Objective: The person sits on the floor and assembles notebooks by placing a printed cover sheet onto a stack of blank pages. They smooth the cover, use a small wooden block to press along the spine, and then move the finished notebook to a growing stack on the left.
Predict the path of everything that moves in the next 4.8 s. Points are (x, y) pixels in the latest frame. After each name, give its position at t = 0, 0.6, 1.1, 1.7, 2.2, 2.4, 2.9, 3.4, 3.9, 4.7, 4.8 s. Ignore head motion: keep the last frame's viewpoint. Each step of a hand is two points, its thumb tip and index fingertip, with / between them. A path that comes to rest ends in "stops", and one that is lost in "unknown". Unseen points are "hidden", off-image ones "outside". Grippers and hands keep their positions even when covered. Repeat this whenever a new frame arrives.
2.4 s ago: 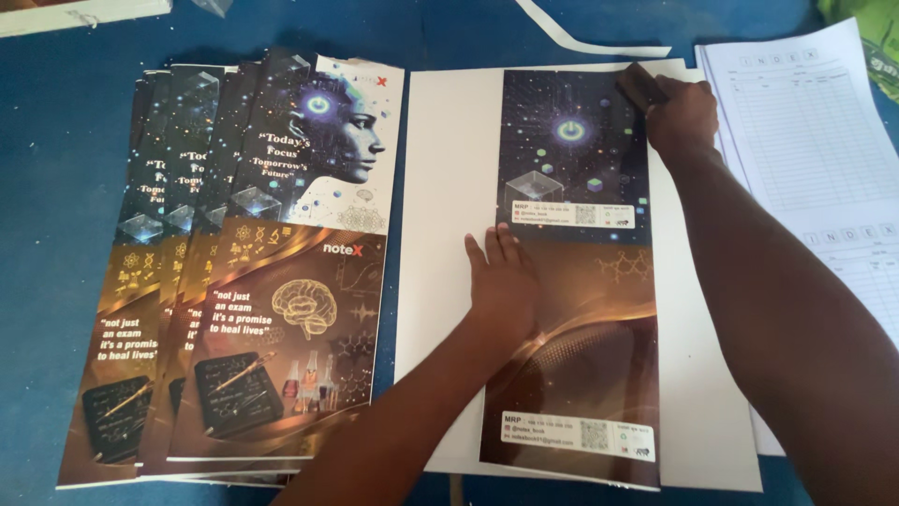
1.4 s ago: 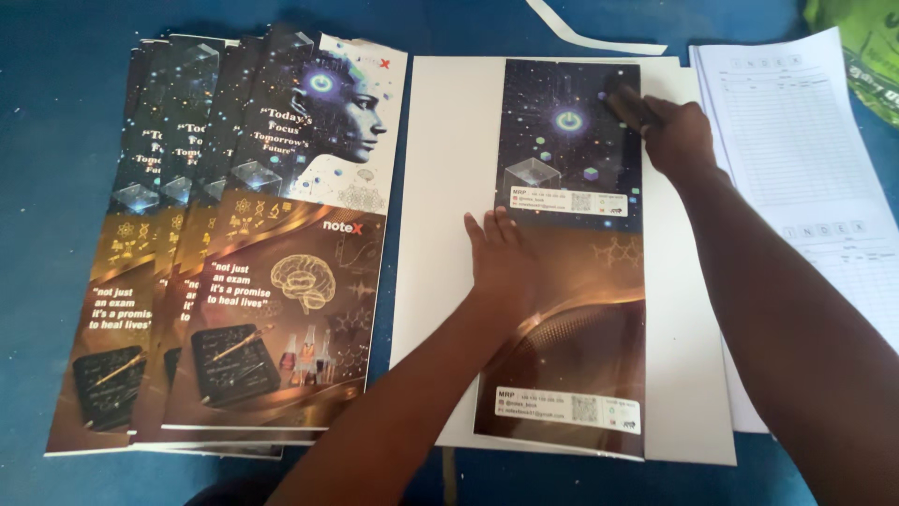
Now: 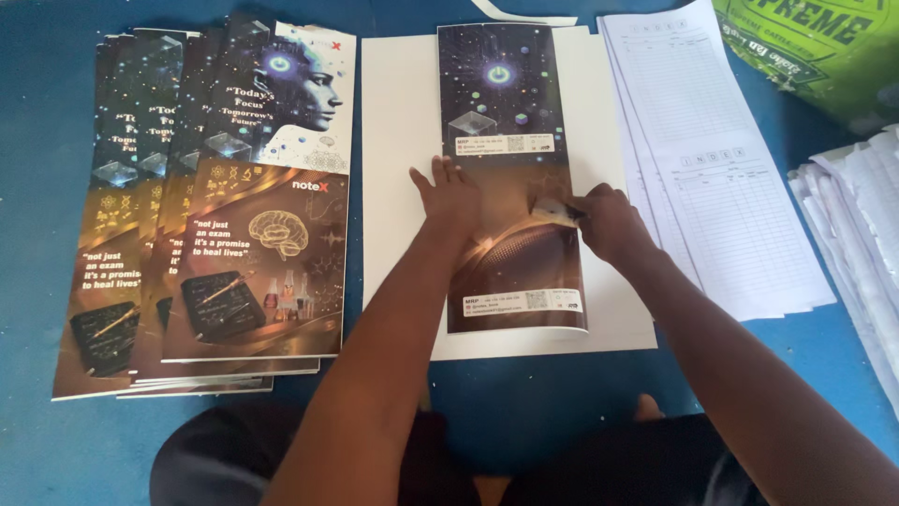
small wooden block: (559, 211) (565, 264) (567, 307) (577, 306) (680, 230) (688, 235) (702, 244) stops
printed notebook cover sheet: (508, 176) (511, 180) (511, 182) (514, 181) (519, 182) (519, 185) (521, 189) (514, 187) (505, 182) (384, 184) (348, 186)
printed notebook cover sheet: (400, 176) (400, 176) (400, 176) (400, 176) (400, 176) (400, 176) (400, 176) (400, 176) (400, 176) (510, 190) (508, 190)
left hand: (481, 237)/(457, 161) (485, 245)/(457, 166) (484, 245)/(457, 165) (482, 244)/(458, 165) (472, 222)/(462, 158) (471, 236)/(469, 213) (476, 247)/(469, 235) (581, 275)/(527, 219) (560, 250)/(524, 204) (329, 203)/(305, 150) (290, 217)/(276, 159)
right hand: (584, 220)/(566, 202) (587, 265)/(565, 244) (586, 302)/(560, 286) (594, 307)/(581, 290) (683, 226)/(682, 211) (696, 227)/(712, 209) (573, 245)/(577, 240) (570, 220)/(555, 247) (582, 248)/(601, 244) (589, 266)/(647, 243) (587, 271)/(653, 245)

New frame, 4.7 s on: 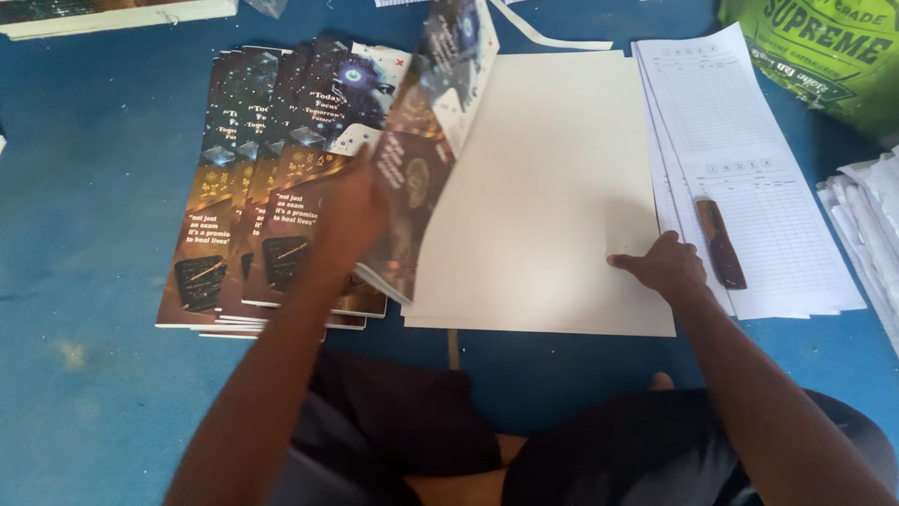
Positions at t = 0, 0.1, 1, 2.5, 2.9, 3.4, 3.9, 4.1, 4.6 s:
printed notebook cover sheet: (421, 155) (395, 158) (318, 154) stops
printed notebook cover sheet: (537, 190) (535, 189) (537, 180) (564, 181) (577, 183) (585, 184) (565, 178) (551, 176) (534, 175)
left hand: (377, 186)/(362, 142) (345, 198)/(337, 150) (254, 209)/(232, 203) (398, 212)/(390, 207) (444, 210)/(436, 201) (457, 219)/(457, 199) (466, 222)/(464, 200) (467, 225)/(466, 213) (489, 200)/(483, 213)
right hand: (609, 263)/(669, 246) (607, 268)/(674, 248) (651, 216)/(675, 209) (677, 215)/(684, 204) (706, 207)/(708, 186) (649, 183)/(662, 160) (527, 216)/(548, 178) (505, 230)/(516, 198) (492, 241)/(501, 219)

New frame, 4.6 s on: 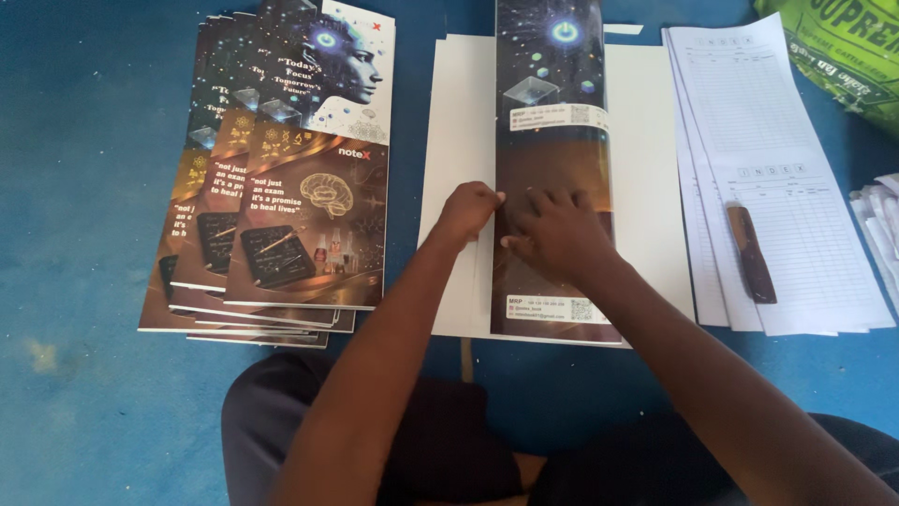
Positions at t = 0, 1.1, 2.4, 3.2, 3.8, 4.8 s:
small wooden block: (750, 253) (750, 253) (750, 253) (750, 253) (758, 249) (601, 180)
left hand: (503, 193)/(496, 207) (496, 207)/(478, 206) (527, 208)/(518, 183) (519, 236)/(521, 168) (520, 235)/(536, 173) (518, 237)/(535, 175)
right hand: (508, 241)/(518, 216) (540, 180)/(572, 127) (536, 188)/(564, 145) (625, 177)/(635, 147) (746, 253)/(768, 251) (613, 206)/(602, 173)

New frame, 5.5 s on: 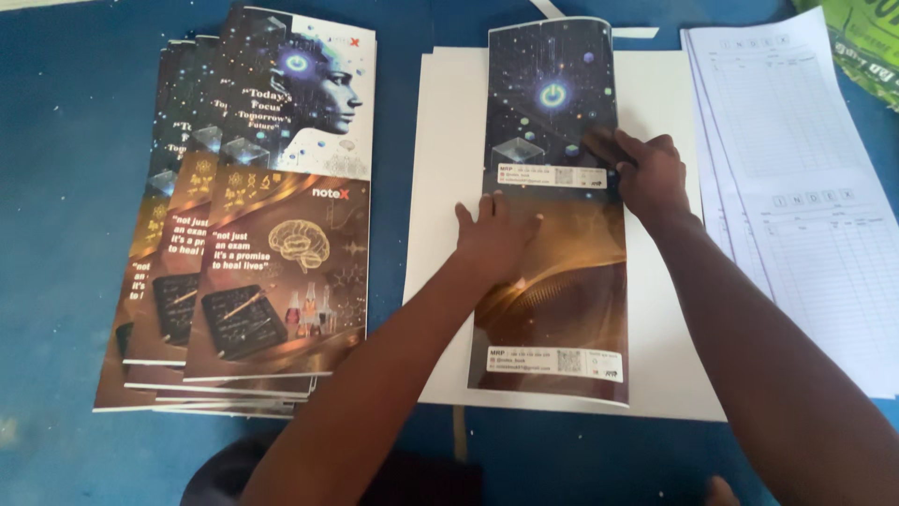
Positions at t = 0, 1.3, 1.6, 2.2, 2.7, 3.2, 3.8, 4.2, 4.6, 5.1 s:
small wooden block: (607, 149) (614, 38) (617, 60) (606, 134) (620, 212) (612, 267) (612, 340) (619, 379) (633, 408) (772, 307)
left hand: (521, 283)/(538, 214) (522, 277)/(539, 209) (522, 279)/(540, 210) (526, 274)/(540, 203) (523, 277)/(530, 200) (521, 271)/(526, 199) (521, 274)/(527, 201) (527, 275)/(531, 201) (527, 265)/(527, 206) (656, 301)/(607, 226)
right hand: (622, 167)/(618, 131) (620, 54)/(626, 36) (630, 80)/(632, 52) (620, 151)/(616, 123) (631, 220)/(617, 191) (632, 267)/(611, 247) (632, 333)/(604, 308) (639, 372)/(607, 351) (645, 394)/(618, 382) (765, 303)/(766, 272)

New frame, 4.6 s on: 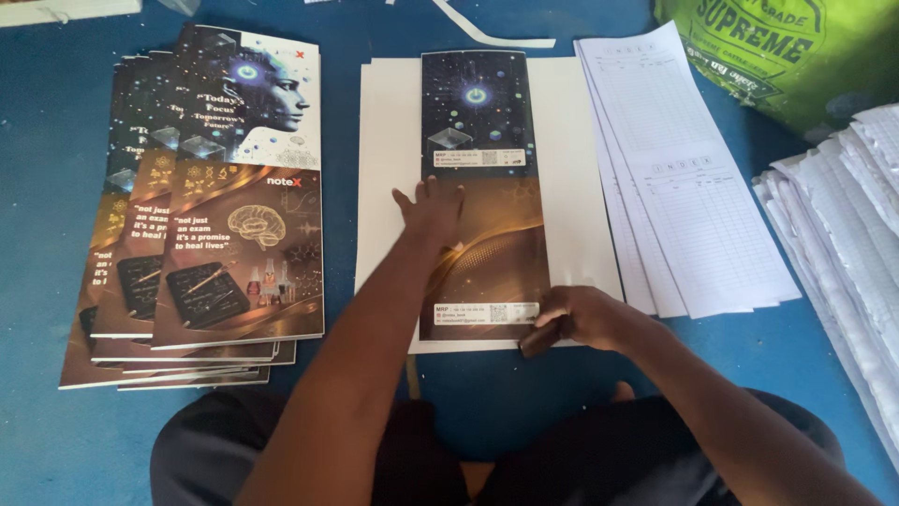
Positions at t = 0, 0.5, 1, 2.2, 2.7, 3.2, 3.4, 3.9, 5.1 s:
small wooden block: (545, 336) (645, 249) (677, 255) stops
printed notebook cover sheet: (482, 190) (483, 187) (480, 189) (280, 176) (241, 190) (226, 183) stops
printed notebook cover sheet: (576, 197) (576, 197) (576, 197) (485, 201) (502, 198) (508, 200) (508, 199) (516, 196) (480, 182)
left hand: (460, 239)/(457, 189) (562, 254)/(519, 196) (549, 250)/(517, 195) (237, 181)/(225, 165) (219, 251)/(197, 207) (286, 222)/(280, 209) (371, 210)/(371, 221) (394, 220)/(379, 209) (416, 223)/(413, 220)
right hand: (558, 330)/(537, 324) (643, 249)/(644, 227) (621, 245)/(637, 231) (604, 236)/(617, 229) (632, 226)/(635, 221) (636, 227)/(636, 219) (637, 225)/(633, 212) (650, 220)/(652, 199) (453, 278)/(460, 211)

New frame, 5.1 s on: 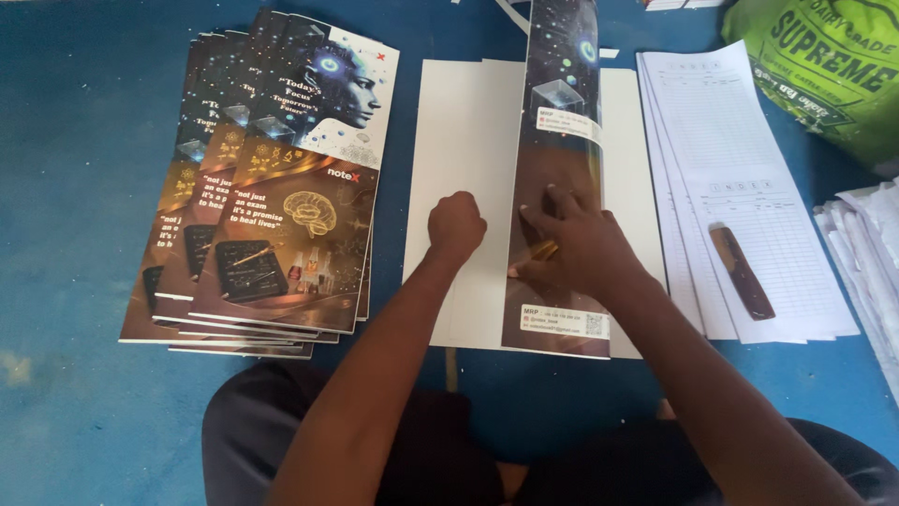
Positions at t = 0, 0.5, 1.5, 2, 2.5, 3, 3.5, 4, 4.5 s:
printed notebook cover sheet: (559, 183) (541, 181) (534, 187) stops
left hand: (473, 220)/(470, 217) (494, 198)/(482, 208) (484, 219)/(459, 211) (476, 217)/(461, 211) (463, 209)/(460, 211) (464, 210)/(460, 210) (474, 208)/(469, 196) (506, 241)/(495, 199) (506, 253)/(501, 194)
right hand: (516, 278)/(527, 211) (491, 275)/(501, 217) (524, 202)/(550, 153) (521, 205)/(544, 156) (518, 208)/(542, 159) (517, 209)/(542, 161) (517, 210)/(541, 163) (516, 209)/(536, 171) (517, 208)/(540, 170)

